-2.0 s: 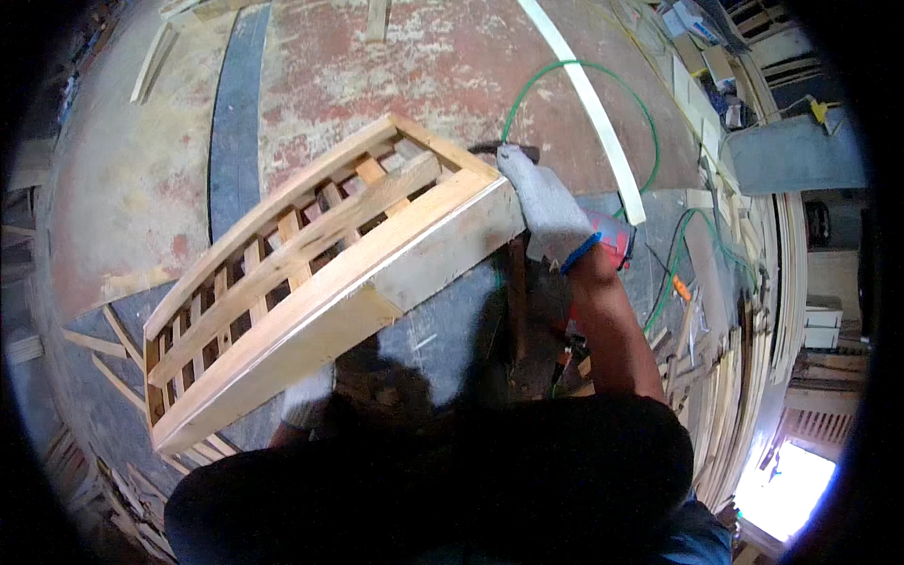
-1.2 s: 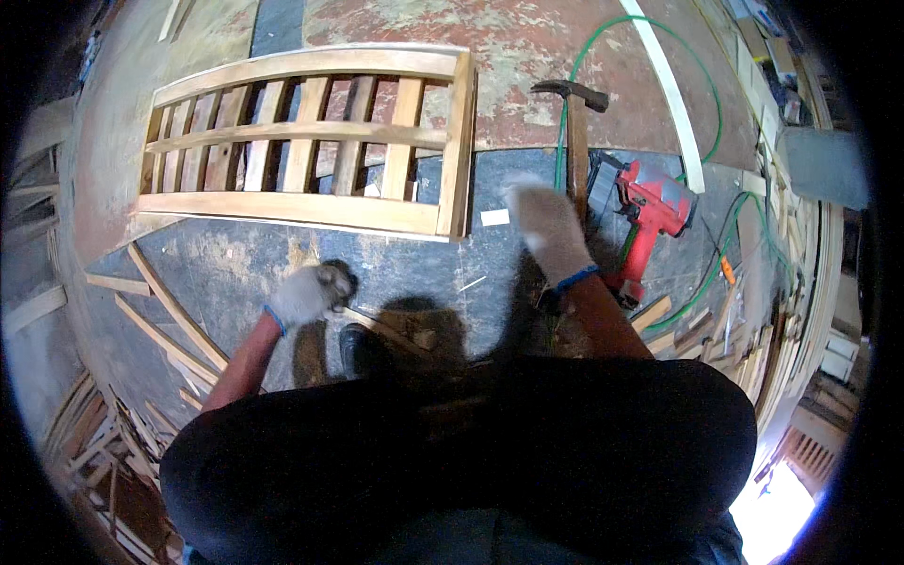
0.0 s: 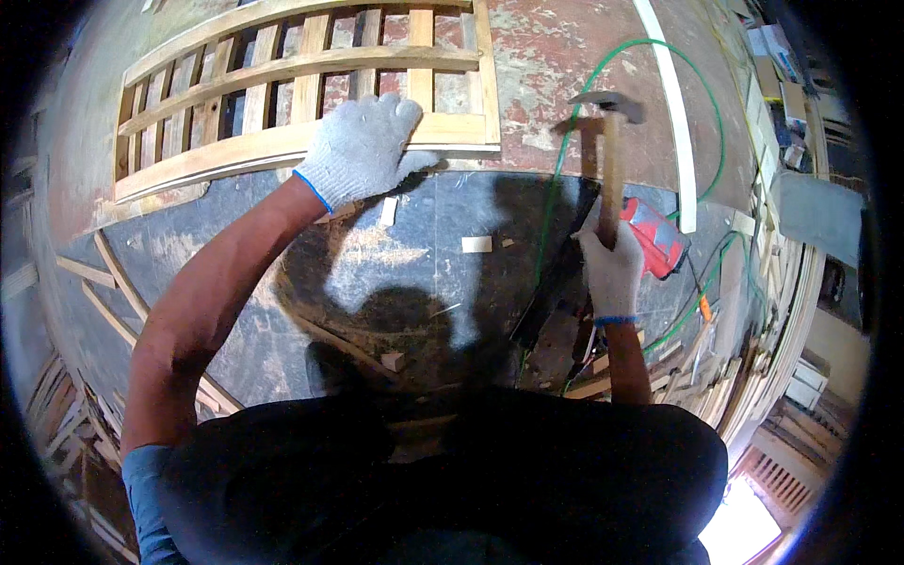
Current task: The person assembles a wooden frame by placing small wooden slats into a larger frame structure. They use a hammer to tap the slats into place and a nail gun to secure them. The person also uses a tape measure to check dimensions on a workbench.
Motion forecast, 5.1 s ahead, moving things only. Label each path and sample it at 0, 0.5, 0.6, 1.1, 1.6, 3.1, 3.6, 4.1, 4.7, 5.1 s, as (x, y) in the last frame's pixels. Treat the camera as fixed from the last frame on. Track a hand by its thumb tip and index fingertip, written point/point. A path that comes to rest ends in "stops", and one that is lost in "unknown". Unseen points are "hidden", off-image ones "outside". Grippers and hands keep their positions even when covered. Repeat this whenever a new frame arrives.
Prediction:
slatted wooden frame: (297, 88) (297, 92) (289, 88) (289, 93) (295, 86) (312, 94) (312, 94) (314, 93) (297, 93) (351, 89)
claw hammer with wooden handle: (610, 177) (540, 208) (538, 200) (540, 201) (689, 288) (659, 304) stops
red pneumatic nail gun: (650, 240) (650, 240) (650, 240) (650, 240) (650, 240) (599, 204) (598, 206) (601, 210) (586, 256) (606, 228)
left hand: (427, 156)/(400, 119) (431, 152)/(399, 116) (428, 145)/(394, 114) (423, 153)/(392, 118) (425, 150)/(393, 116) (406, 175)/(392, 123) (409, 175)/(391, 125) (407, 172)/(393, 122) (295, 171)/(282, 105) (392, 171)/(348, 145)
right hand: (589, 230)/(596, 227) (541, 280)/(539, 273) (540, 281)/(537, 278) (528, 267)/(528, 272) (657, 308)/(658, 311) (624, 218)/(605, 234) (622, 210)/(619, 248) (624, 212)/(619, 249) (610, 267)/(598, 300) (628, 242)/(593, 216)

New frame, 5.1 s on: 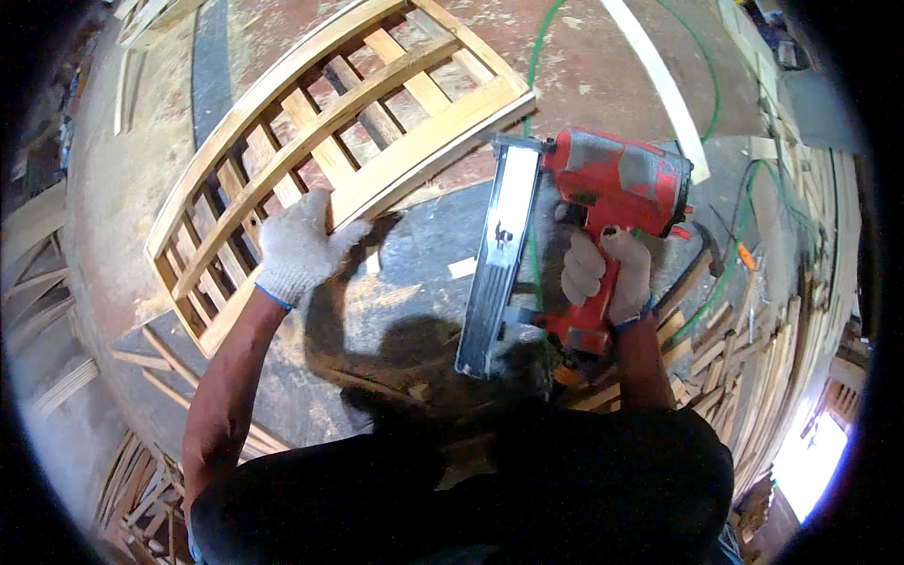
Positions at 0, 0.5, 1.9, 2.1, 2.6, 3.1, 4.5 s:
slatted wooden frame: (322, 153) (333, 142) (316, 157) (311, 156) (296, 159) (302, 144) (284, 164)
red pneumatic nail gun: (582, 223) (598, 214) (527, 263) (526, 267) (520, 235) (505, 193) (444, 270)
left hand: (366, 226)/(324, 212) (374, 218)/(342, 183) (376, 212)/(338, 193) (375, 212)/(337, 192) (287, 280)/(254, 243) (330, 244)/(295, 232) (333, 237)/(297, 223)
right hand: (614, 230)/(572, 211) (631, 224)/(586, 204) (555, 265)/(547, 298) (548, 268)/(539, 303) (541, 214)/(508, 207) (539, 167)/(538, 208) (484, 240)/(476, 265)

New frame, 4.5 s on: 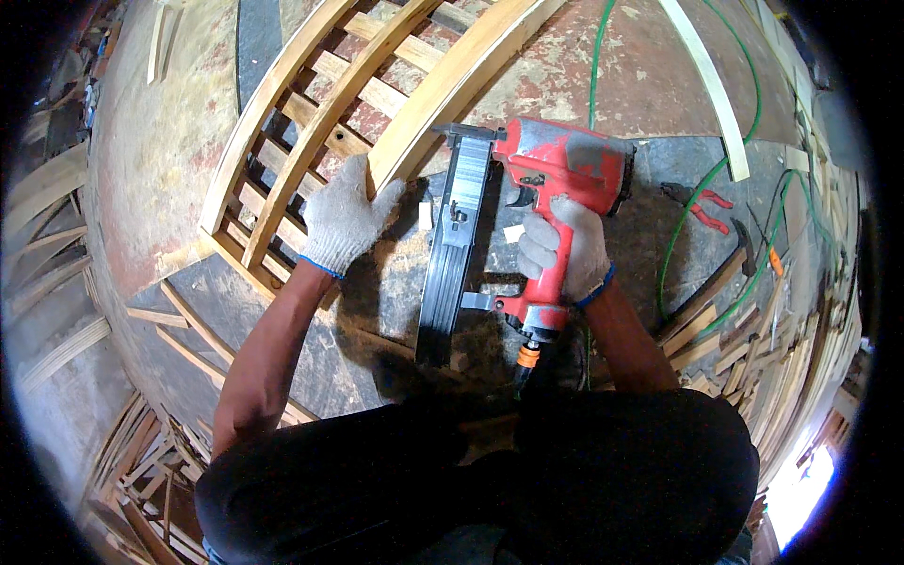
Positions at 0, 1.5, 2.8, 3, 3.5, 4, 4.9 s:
slatted wooden frame: (356, 107) (350, 133) (365, 98) (363, 101) (359, 100) (353, 105) (343, 127)
red pneumatic nail gun: (534, 212) (531, 218) (573, 178) (561, 183) (560, 179) (540, 221) (529, 231)
left hand: (399, 185)/(361, 170) (392, 121)/(381, 105) (399, 225)/(364, 193) (396, 224)/(363, 192) (393, 224)/(361, 196) stops
right hand: (560, 198)/(550, 222) (560, 191)/(536, 205) (607, 166)/(567, 169) (594, 171)/(550, 169) (599, 159)/(563, 169) (560, 207)/(524, 216) (557, 213)/(561, 260)

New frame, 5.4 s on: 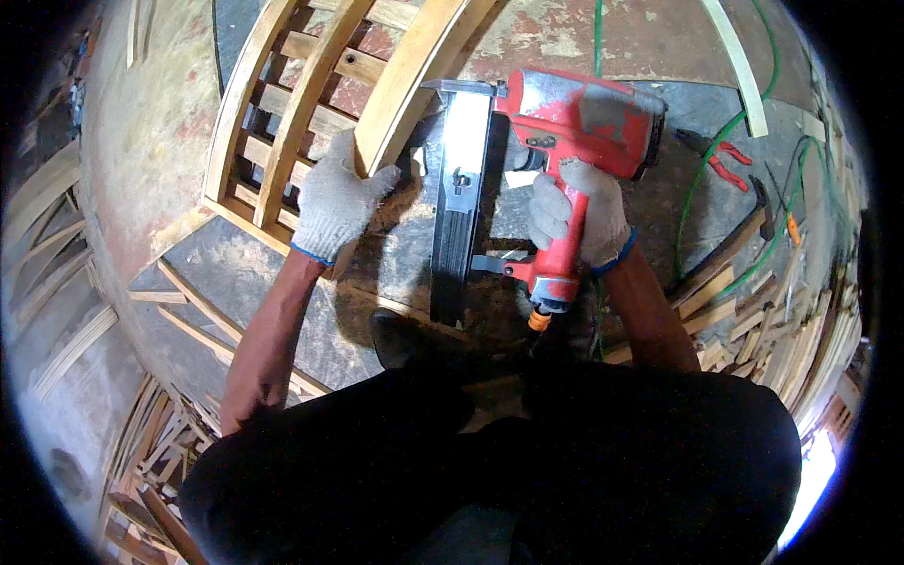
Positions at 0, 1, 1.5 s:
red pneumatic nail gun: (548, 169) (571, 172) (581, 191)
left hand: (395, 169)/(360, 144) (403, 167)/(364, 140) (368, 255)/(334, 234)
right hand: (570, 160)/(573, 207) (564, 195)/(553, 212) (583, 197)/(577, 227)

